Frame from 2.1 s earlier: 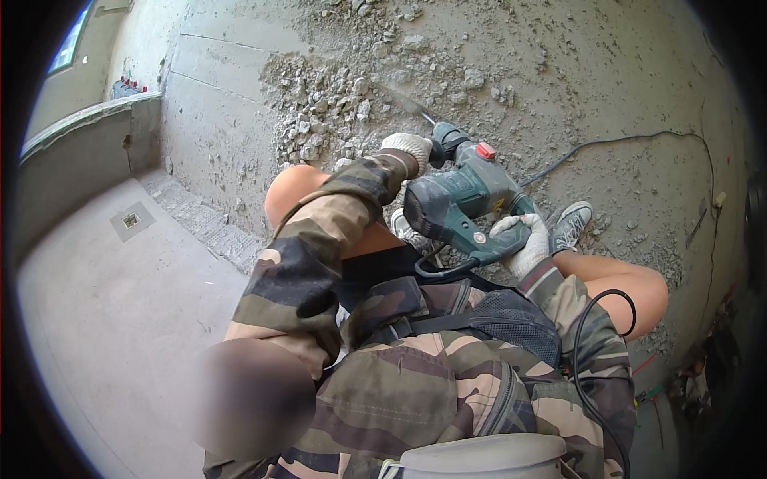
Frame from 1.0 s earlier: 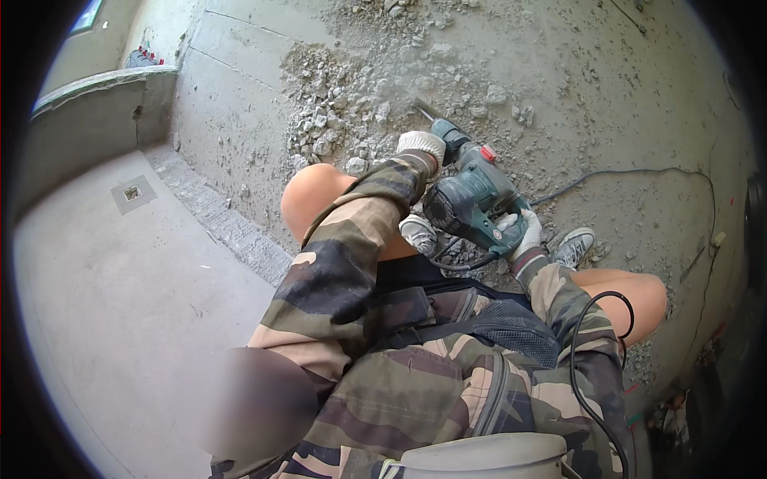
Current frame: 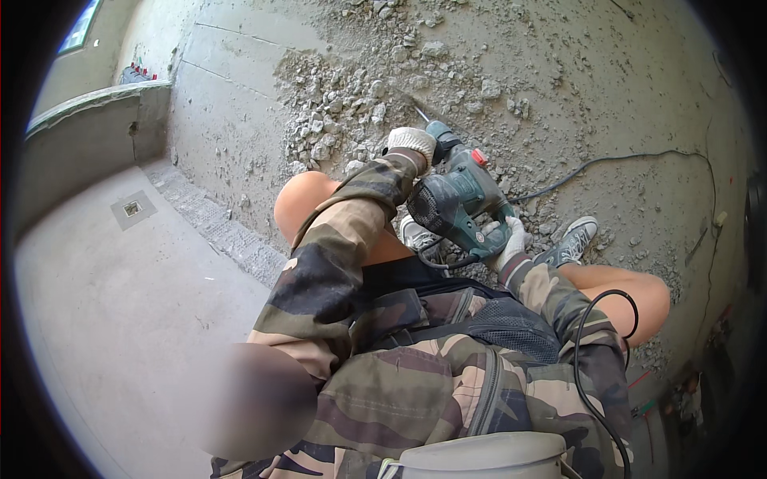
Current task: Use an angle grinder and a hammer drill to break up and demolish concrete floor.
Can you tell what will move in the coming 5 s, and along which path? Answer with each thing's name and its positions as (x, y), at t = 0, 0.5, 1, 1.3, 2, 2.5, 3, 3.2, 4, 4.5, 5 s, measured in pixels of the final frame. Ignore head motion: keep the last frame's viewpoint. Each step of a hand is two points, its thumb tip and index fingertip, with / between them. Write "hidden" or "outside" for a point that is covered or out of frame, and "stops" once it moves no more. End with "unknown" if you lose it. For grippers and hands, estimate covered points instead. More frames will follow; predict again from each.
green and grey corded hammer drill: (463, 189) (446, 155) (512, 194) (493, 175) (477, 182) (471, 166) (482, 192) (496, 198) (460, 169) (524, 192) (534, 190)
left hand: (426, 153)/(422, 150) (412, 132)/(404, 126) (460, 195)/(455, 173) (452, 186)/(445, 166) (442, 162)/(432, 158) (430, 146)/(422, 144) (442, 187)/(444, 171) (452, 183)/(454, 169) (431, 149)/(423, 146) (478, 198)/(475, 183) (474, 191)/(473, 182)
right hand: (508, 216)/(499, 223) (507, 170)/(495, 172) (576, 198)/(570, 201) (555, 170)/(551, 177) (531, 194)/(527, 200) (530, 177)/(522, 179) (543, 204)/(539, 209) (559, 216)/(551, 219) (519, 187)/(513, 191) (588, 192)/(583, 197) (587, 185)/(583, 191)

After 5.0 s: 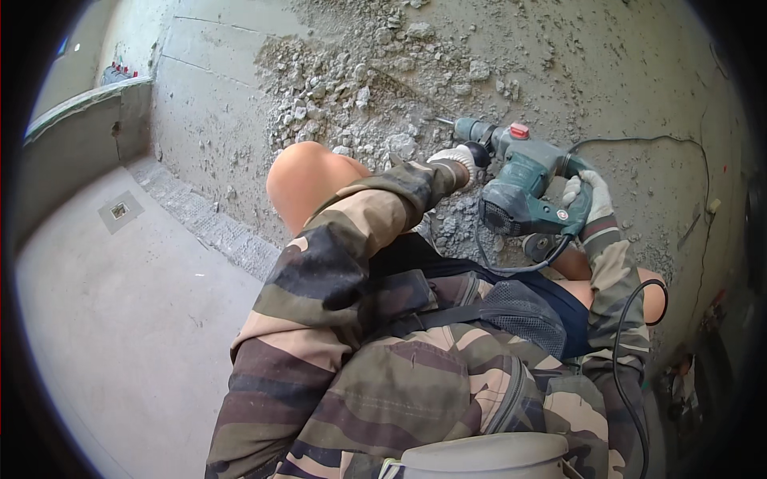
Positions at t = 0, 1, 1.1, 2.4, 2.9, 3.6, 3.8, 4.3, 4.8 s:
green and grey corded hammer drill: (525, 174) (531, 162) (529, 160) (494, 176) (515, 174) (482, 168) (477, 167) (482, 156) (486, 156)
left hand: (464, 175)/(462, 164) (483, 186)/(465, 165) (482, 184)/(465, 166) (448, 167)/(442, 163) (464, 169)/(456, 162) (444, 149)/(431, 146) (438, 145)/(427, 143) (439, 143)/(431, 140) (451, 136)/(438, 137)
right hand: (579, 169)/(575, 175) (594, 145)/(590, 150) (590, 142)/(586, 148) (545, 180)/(541, 186) (571, 174)/(565, 179) (536, 171)/(533, 177) (532, 170)/(529, 176) (535, 156)/(530, 161) (544, 152)/(538, 157)

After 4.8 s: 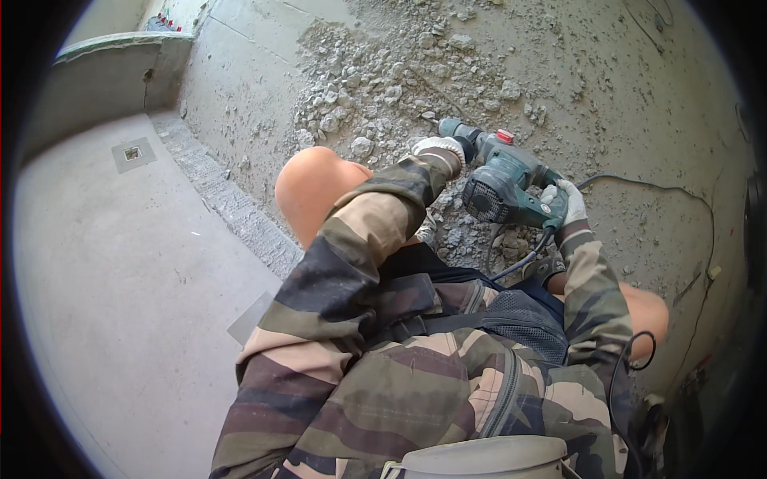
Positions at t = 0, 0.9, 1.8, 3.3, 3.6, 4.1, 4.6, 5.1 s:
green and grey corded hammer drill: (503, 174) (510, 188) (490, 209) (480, 192) (484, 192) (475, 181) (532, 155) (521, 171)
left hand: (472, 147)/(460, 147) (455, 189)/(448, 182) (453, 184)/(445, 182) (452, 161)/(439, 157) (453, 162)/(442, 158) (421, 167)/(417, 158) (485, 180)/(465, 163) (458, 176)/(449, 168)
right hand: (560, 180)/(553, 184) (571, 188)/(566, 191) (541, 228)/(535, 233) (534, 208)/(528, 213) (535, 210)/(529, 214) (535, 192)/(527, 196) (599, 135)/(591, 137) (573, 168)/(570, 170)

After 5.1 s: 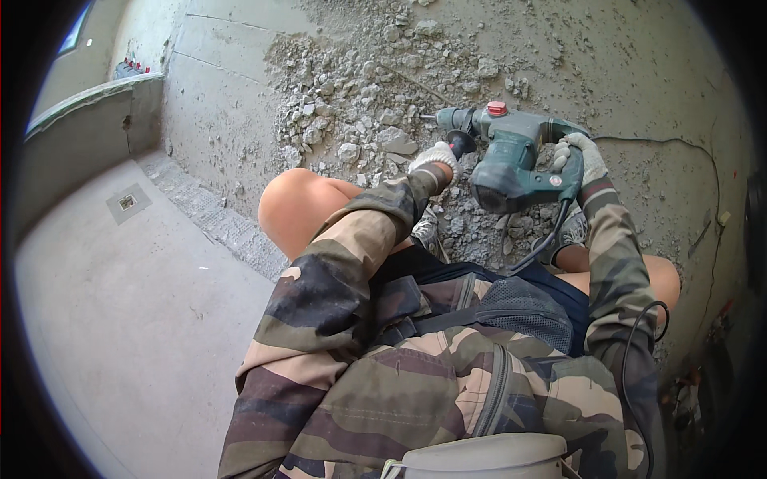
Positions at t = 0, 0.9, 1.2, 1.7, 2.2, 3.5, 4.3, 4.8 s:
green and grey corded hammer drill: (513, 150) (510, 147) (533, 170) (540, 175) (540, 204) (526, 172) (534, 164) (552, 194)
left hand: (450, 165)/(439, 158) (479, 169)/(467, 172) (486, 190)/(476, 189) (502, 200)/(495, 198) (484, 208)/(477, 205) (508, 163)/(518, 171) (498, 176)/(493, 176) (525, 187)/(523, 192)
right hand: (565, 138)/(562, 141) (570, 125)/(564, 128) (595, 161)/(589, 159) (599, 165)/(593, 162) (588, 211)/(585, 213) (550, 171)/(555, 167) (593, 154)/(588, 151) (606, 210)/(601, 204)

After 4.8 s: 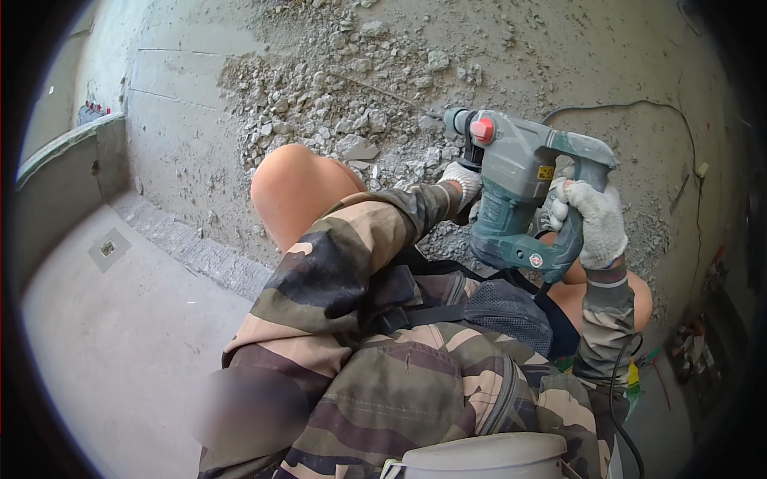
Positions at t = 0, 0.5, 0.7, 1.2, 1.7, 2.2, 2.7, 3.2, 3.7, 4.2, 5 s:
green and grey corded hammer drill: (518, 177) (477, 173) (487, 164) (509, 173) (468, 173) (519, 194) (488, 178) (480, 175) (439, 167) (509, 195) (487, 221)
left hand: (491, 173)/(489, 178) (489, 156)/(492, 160) (483, 159)/(485, 163) (475, 171)/(467, 177) (432, 152)/(420, 151) (477, 171)/(468, 172) (445, 169)/(438, 163) (458, 144)/(471, 152) (469, 157)/(476, 163) (484, 169)/(485, 172) (446, 187)/(436, 189)
right hand: (573, 187)/(568, 182) (487, 189)/(497, 178) (515, 173)/(517, 168) (572, 169)/(568, 168) (525, 181)/(524, 183) (572, 203)/(569, 203) (550, 185)/(546, 186) (508, 223)/(514, 208) (448, 221)/(453, 196) (555, 224)/(548, 210) (526, 256)/(524, 251)

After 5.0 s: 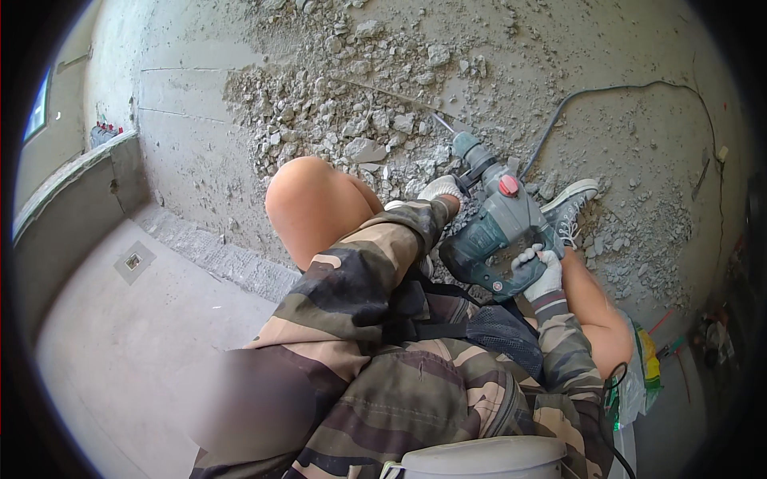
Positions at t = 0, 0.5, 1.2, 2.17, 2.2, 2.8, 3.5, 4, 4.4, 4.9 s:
green and grey corded hammer drill: (501, 218) (466, 224) (471, 197) (509, 159) (508, 160) (476, 145) (494, 167) (492, 179) (482, 179) (477, 182)
left hand: (459, 184)/(449, 186) (425, 189)/(423, 189) (425, 174)/(419, 169) (476, 148)/(479, 141) (476, 147)/(481, 139) (435, 138)/(451, 132) (464, 157)/(481, 145) (466, 162)/(482, 150) (464, 162)/(480, 151) (461, 165)/(475, 152)
right hand: (540, 254)/(538, 248) (489, 268)/(491, 263) (508, 226)/(510, 226) (550, 184)/(546, 179) (551, 186)/(546, 179) (510, 174)/(514, 173) (534, 209)/(526, 190) (533, 225)/(527, 202) (527, 224)/(520, 204) (516, 232)/(510, 211)

